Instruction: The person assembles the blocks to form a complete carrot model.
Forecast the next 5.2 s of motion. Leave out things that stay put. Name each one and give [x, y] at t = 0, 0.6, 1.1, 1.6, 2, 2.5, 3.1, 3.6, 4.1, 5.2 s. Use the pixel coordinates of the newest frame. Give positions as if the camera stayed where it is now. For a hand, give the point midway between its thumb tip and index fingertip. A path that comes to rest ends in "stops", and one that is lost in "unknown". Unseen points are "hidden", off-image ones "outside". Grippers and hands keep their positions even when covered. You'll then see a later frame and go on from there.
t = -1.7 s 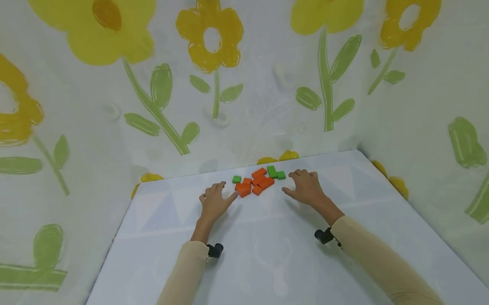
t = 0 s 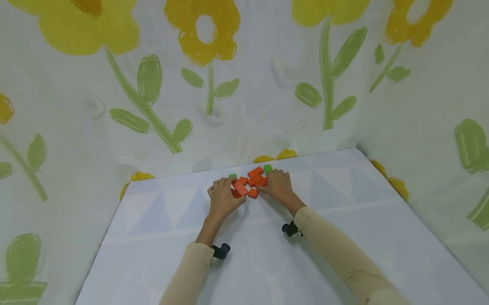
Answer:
orange rectangular block: [240, 188] [241, 223] [241, 232] stops
orange rectangular block: [261, 182] [264, 182] [269, 181] [265, 201] [256, 221] [252, 231] stops
left hand: [239, 189] [241, 226] [240, 234] [241, 233] [240, 234] stops
right hand: [261, 188] [264, 188] [269, 184] [265, 204] [255, 223] [251, 233] [250, 233] [253, 196] [258, 176] [258, 179]

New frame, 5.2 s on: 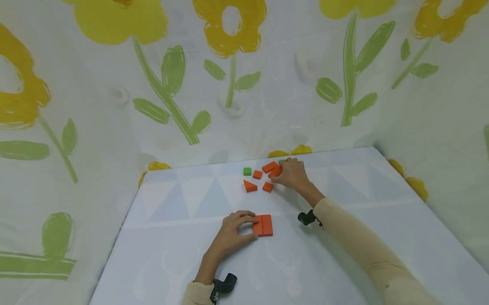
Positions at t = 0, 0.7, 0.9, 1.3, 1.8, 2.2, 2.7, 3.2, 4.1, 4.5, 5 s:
orange rectangular block: [275, 172] [277, 212] [279, 222] [277, 227] stops
small orange square block: [267, 187] [267, 187] [267, 187] [267, 187] [267, 187] [267, 187] [267, 187] [268, 186] [267, 230] [265, 237] [265, 239]
right hand: [274, 174] [274, 213] [276, 222] [274, 227] [275, 227] [273, 212] [269, 189] [269, 190] [268, 233] [267, 241] [267, 242]

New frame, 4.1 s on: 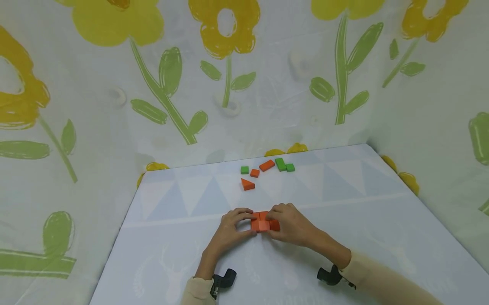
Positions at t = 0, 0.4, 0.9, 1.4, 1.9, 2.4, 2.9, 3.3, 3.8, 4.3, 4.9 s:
small orange square block: [264, 226] [262, 233] stops
small orange square block: [254, 173] [254, 173] [254, 173] [254, 173] [254, 173] [254, 173] [254, 172] [255, 173] [259, 180] [268, 201] [270, 223]
right hand: [265, 229] [264, 236] [264, 237] [264, 238] [260, 208] [258, 173] [255, 173] [256, 174] [260, 184] [270, 205] [270, 227]

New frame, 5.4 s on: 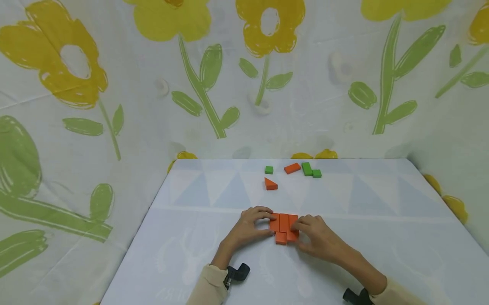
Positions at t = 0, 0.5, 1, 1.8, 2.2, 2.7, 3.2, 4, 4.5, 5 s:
orange rectangular block: [292, 168] [292, 168] [292, 168] [292, 168] [293, 168] [292, 170] [292, 177] [291, 223] [289, 242] [288, 246]
right hand: [293, 239] [293, 241] [291, 242] [294, 184] [296, 167] [295, 171] [297, 181] [295, 228] [293, 246] [292, 249]

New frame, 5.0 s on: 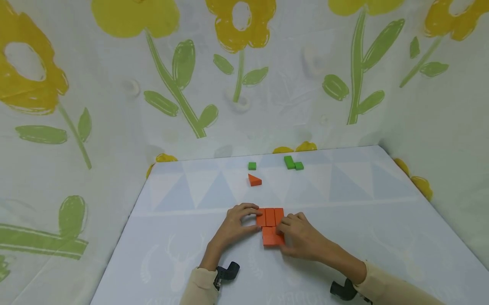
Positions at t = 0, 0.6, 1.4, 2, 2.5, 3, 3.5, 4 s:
orange triangular block: [254, 180] [254, 180] [254, 180] [254, 181] [265, 192] [272, 221] [273, 243] [274, 251]
right hand: [278, 243] [277, 245] [260, 179] [257, 182] [269, 194] [277, 224] [276, 246] [278, 252]

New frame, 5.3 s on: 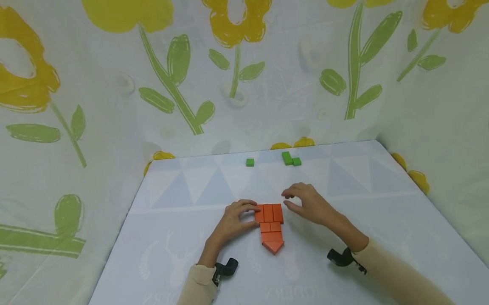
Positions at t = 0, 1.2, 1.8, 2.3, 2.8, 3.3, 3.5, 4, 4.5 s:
green rectangular block: [287, 158] [280, 161] [271, 179] [267, 192] [267, 199] stops
right hand: [282, 202] [282, 161] [275, 180] [270, 193] [270, 199] [272, 200] [272, 195] [260, 162] [251, 159]

